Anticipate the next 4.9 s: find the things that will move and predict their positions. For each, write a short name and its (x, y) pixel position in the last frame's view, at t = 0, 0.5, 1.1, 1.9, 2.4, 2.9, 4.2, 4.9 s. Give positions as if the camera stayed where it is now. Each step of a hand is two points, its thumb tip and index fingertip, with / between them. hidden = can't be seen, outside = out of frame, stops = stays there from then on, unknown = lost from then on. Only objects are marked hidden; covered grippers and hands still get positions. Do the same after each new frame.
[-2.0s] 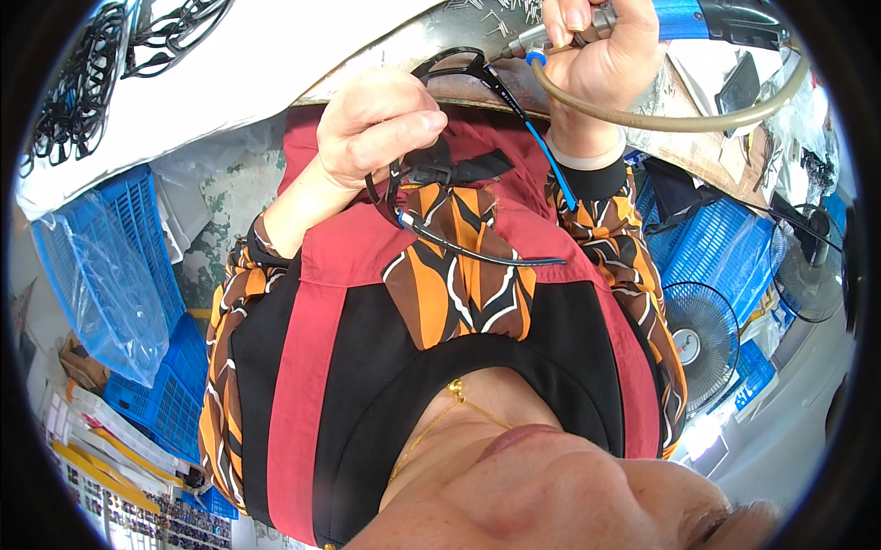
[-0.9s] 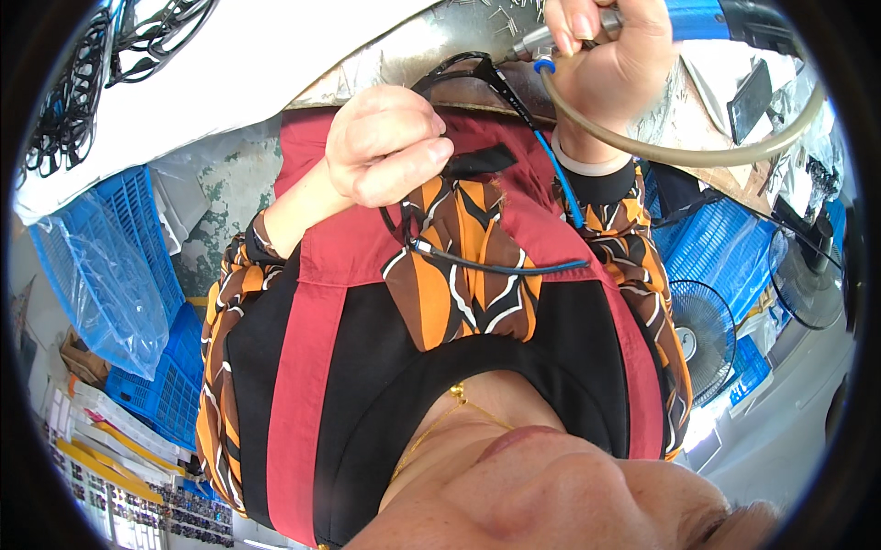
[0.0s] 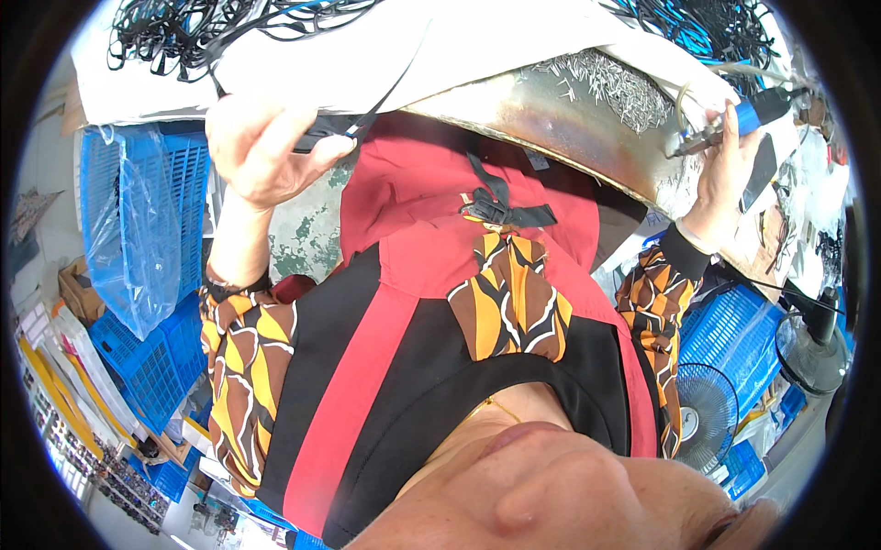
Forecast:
blue and black electric screwdriver: (743, 118) (768, 145) stops
black eyeglass frame with blue arms: (296, 126) (267, 115) (300, 18) hidden hidden hidden hidden hidden
black eyeglass frame with blue arms: hidden hidden hidden hidden hidden outside (522, 179) (492, 119)
black and blue temple arm: hidden hidden hidden hidden hidden hidden (608, 104) (589, 129)
black and blue temple arm: hidden hidden hidden hidden hidden hidden (653, 133) (681, 140)
left hand: (343, 138)/(306, 108) (338, 124)/(322, 117) (376, 12)/outside outside unknown
right hand: (730, 106)/(742, 104) (665, 47)/(686, 21) outside outside outside unknown

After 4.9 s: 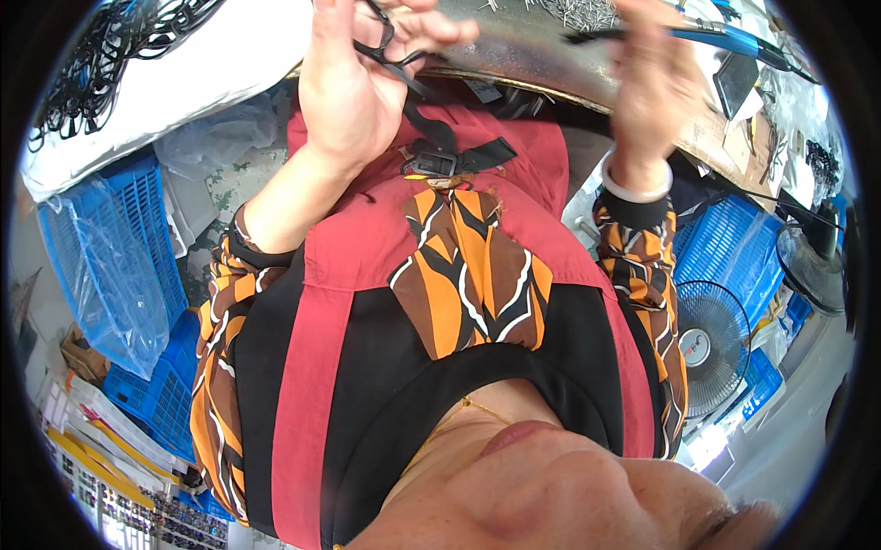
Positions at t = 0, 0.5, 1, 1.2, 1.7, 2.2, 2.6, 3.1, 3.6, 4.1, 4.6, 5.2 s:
blue and black electric screwdriver: (741, 41) (741, 41) (741, 41) (741, 41) (727, 41) (687, 9) (708, 68) (704, 68) (704, 62) (684, 18) outside outside
black eyeglass frame with blue arms: (385, 58) (435, 73) (425, 69) (311, 13) (352, 72) (415, 142) (445, 150) (447, 144) (444, 149) (433, 138) (395, 91) (408, 115)
black and blue temple arm: (517, 41) (500, 68) (421, 45) hidden hidden hidden hidden hidden hidden hidden hidden hidden
black and blue temple arm: (633, 33) (567, 13) (537, 11) hidden hidden hidden hidden hidden hidden hidden hidden hidden
left hand: outside (462, 102)/(409, 70) (448, 87)/(396, 48) outside outside (452, 75)/(475, 96) (488, 83)/(511, 112) (485, 79)/(515, 108) (485, 76)/(517, 109) (475, 68)/(503, 99) (405, 57)/(411, 55) (432, 109)/(435, 100)
right hand: outside outside outside (730, 29)/(766, 55) outside outside (699, 3)/outside (701, 36)/(709, 25) (691, 31)/(702, 12) outside outside outside

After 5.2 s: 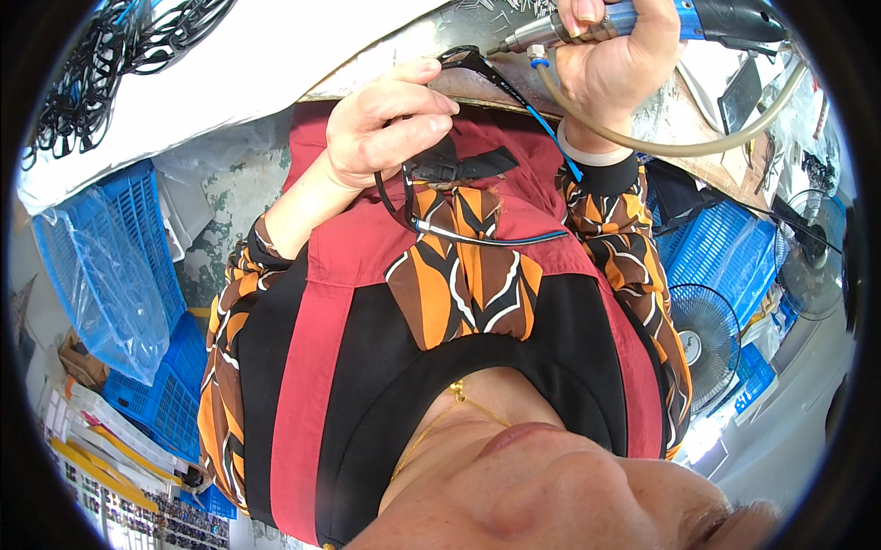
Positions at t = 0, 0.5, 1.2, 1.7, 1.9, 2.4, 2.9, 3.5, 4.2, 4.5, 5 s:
blue and black electric screwdriver: (681, 19) (694, 20) (719, 44) (670, 15) (664, 38) (757, 96) stops
black eyeglass frame with blue arms: (416, 137) (410, 136) (429, 156) (432, 147) (426, 142) (180, 182) (173, 37) hidden hidden hidden hidden
stack of assembled eyeglass frames: (179, 33) (179, 33) (179, 33) (179, 33) (179, 33) (179, 33) (179, 33) (264, 9) hidden hidden hidden
left hand: (439, 129)/(444, 125) (436, 126)/(443, 129) (449, 141)/(464, 156) (444, 135)/(446, 143) (449, 129)/(450, 123) (248, 169)/(197, 174) (236, 22)/outside (266, 88)/(217, 49) unknown
right hand: outside outside outside outside outside (727, 43)/(766, 61) (653, 8)/outside outside unknown

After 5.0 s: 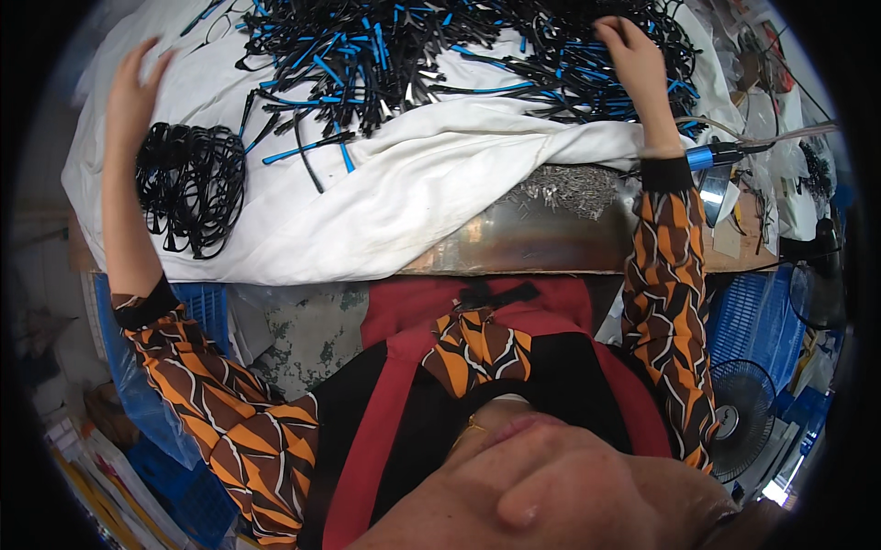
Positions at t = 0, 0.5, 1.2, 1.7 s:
left hand: (165, 57)/(155, 42) outside outside outside
right hand: (594, 27)/(590, 21) (570, 48)/(555, 45) outside (645, 18)/(646, 14)

